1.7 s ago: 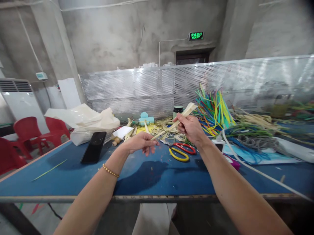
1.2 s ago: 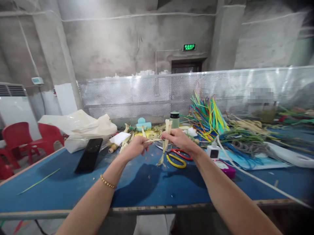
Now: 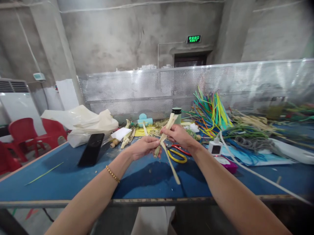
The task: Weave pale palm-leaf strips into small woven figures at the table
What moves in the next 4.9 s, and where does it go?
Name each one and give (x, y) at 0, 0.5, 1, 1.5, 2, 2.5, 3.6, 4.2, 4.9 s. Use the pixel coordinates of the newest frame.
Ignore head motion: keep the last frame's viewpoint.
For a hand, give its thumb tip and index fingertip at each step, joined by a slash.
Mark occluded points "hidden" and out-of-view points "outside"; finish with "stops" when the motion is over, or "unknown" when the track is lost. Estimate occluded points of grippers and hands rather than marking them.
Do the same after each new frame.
pale palm-leaf weaving with loose strips: (162, 139) (158, 140) (158, 137) (157, 135) (157, 135) (155, 135) (153, 133) stops
left hand: (162, 143)/(163, 149) (161, 145)/(158, 148) (160, 141)/(158, 144) (160, 140)/(157, 143) (159, 138)/(160, 142) (159, 141)/(156, 141) (155, 138)/(154, 137) (152, 137)/(151, 136) (154, 133)/(152, 133)
right hand: (161, 130)/(162, 134) (171, 119)/(173, 125) (177, 116)/(181, 124) (160, 129)/(165, 135) (159, 131)/(159, 136) (156, 135)/(157, 140) (158, 134)/(159, 140) (158, 137)/(154, 140) (154, 133)/(155, 138)

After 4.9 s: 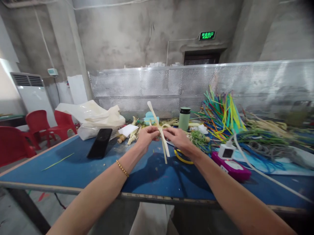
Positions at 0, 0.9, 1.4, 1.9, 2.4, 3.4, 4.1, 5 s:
pale palm-leaf weaving with loose strips: (160, 131) (155, 127) (154, 127) (147, 125) (160, 129) (162, 132) (153, 129) (154, 128)
left hand: (162, 132)/(160, 131) (157, 129)/(154, 128) (157, 128)/(156, 127) (151, 122)/(150, 125) (164, 132)/(165, 135) (165, 136)/(162, 139) (152, 127)/(152, 130) (154, 128)/(153, 131)
right hand: (163, 132)/(163, 137) (163, 140)/(165, 142) (165, 141)/(167, 142) (164, 144)/(168, 148) (168, 130)/(166, 126) (166, 135)/(164, 138) (175, 128)/(178, 133) (179, 130)/(178, 134)

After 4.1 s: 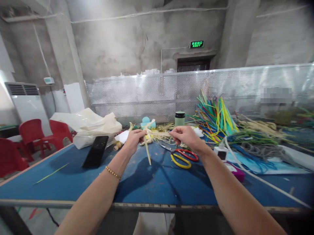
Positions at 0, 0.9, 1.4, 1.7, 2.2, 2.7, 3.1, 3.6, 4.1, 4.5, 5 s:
pale palm-leaf weaving with loose strips: (148, 135) (149, 133) (159, 137) (158, 138) (153, 153) (147, 163) (155, 157) (154, 154) (152, 153) (152, 153) (156, 152)
left hand: (147, 133)/(147, 136) (149, 134)/(148, 137) (158, 140)/(161, 141) (157, 137)/(159, 140) (155, 149)/(153, 153) (150, 167)/(150, 168) (157, 159)/(156, 158) (155, 152)/(153, 155) (155, 147)/(154, 152) (155, 146)/(153, 151) (160, 151)/(159, 154)
right hand: (169, 133)/(172, 138) (173, 134)/(173, 139) (159, 136)/(163, 143) (159, 136)/(162, 140) (152, 153)/(156, 159) (150, 170)/(151, 175) (155, 164)/(158, 168) (152, 156)/(157, 160) (151, 166)/(157, 172) (153, 174)/(159, 181) (170, 165)/(169, 173)

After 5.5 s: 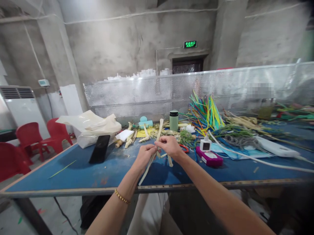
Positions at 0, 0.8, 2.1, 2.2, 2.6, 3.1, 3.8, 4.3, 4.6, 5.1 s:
pale palm-leaf weaving with loose strips: (156, 148) (155, 150) (154, 144) (151, 143) (153, 143) (154, 146) (153, 148) (151, 146) (148, 145) (148, 145)
left hand: (158, 147)/(160, 153) (158, 151)/(159, 152) (153, 144)/(152, 147) (152, 143)/(150, 147) (156, 143)/(153, 145) (157, 145)/(153, 146) (154, 147)/(152, 149) (155, 145)/(152, 147) (152, 145)/(148, 145) (150, 145)/(147, 146)
right hand: (156, 142)/(158, 147) (163, 128)/(163, 131) (159, 143)/(158, 144) (160, 142)/(159, 141) (153, 143)/(154, 140) (156, 142)/(155, 140) (154, 131)/(155, 131) (153, 128)/(156, 127) (155, 123)/(156, 126) (150, 143)/(149, 145)

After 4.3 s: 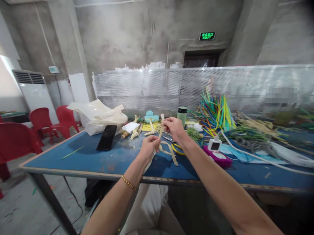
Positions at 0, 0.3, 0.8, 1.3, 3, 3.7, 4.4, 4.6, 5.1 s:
pale palm-leaf weaving with loose strips: (159, 140) (156, 139) (155, 139) (155, 138) (150, 135) (153, 136) (155, 136) stops
left hand: (163, 140)/(160, 142) (160, 139)/(156, 139) (157, 139)/(155, 140) (156, 139)/(155, 140) (151, 133)/(150, 134) (152, 134)/(148, 135) (157, 137)/(157, 139) (158, 137)/(157, 139) (159, 140)/(156, 139)
right hand: (162, 123)/(165, 122) (165, 118)/(165, 121) (157, 137)/(156, 139) (156, 137)/(157, 138) (167, 135)/(164, 133) (159, 135)/(158, 136) (157, 136)/(158, 140) (158, 135)/(160, 140) (162, 132)/(163, 134)

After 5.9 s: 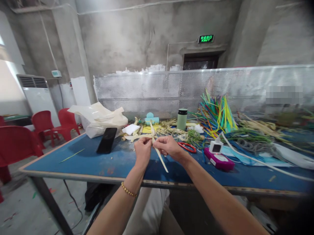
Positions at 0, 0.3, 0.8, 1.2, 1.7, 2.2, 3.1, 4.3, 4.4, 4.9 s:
pale palm-leaf weaving with loose strips: (153, 141) (153, 140) (156, 138) (158, 140) (158, 141) (163, 145) (161, 145) (155, 143) (153, 144) (158, 145)
left hand: (152, 141)/(154, 140) (156, 140)/(155, 140) (160, 142)/(159, 141) (162, 143)/(161, 142) (161, 143)/(160, 143) (164, 149)/(163, 148) (164, 145)/(163, 150) (159, 140)/(159, 144) (159, 139)/(159, 144) (162, 141)/(162, 144)
right hand: (153, 143)/(156, 148) (158, 137)/(160, 146) (161, 134)/(159, 128) (164, 135)/(159, 133) (166, 137)/(161, 132) (165, 132)/(169, 140) (165, 132)/(169, 140) (181, 150)/(180, 148) (181, 150)/(180, 147) (162, 127)/(166, 135)

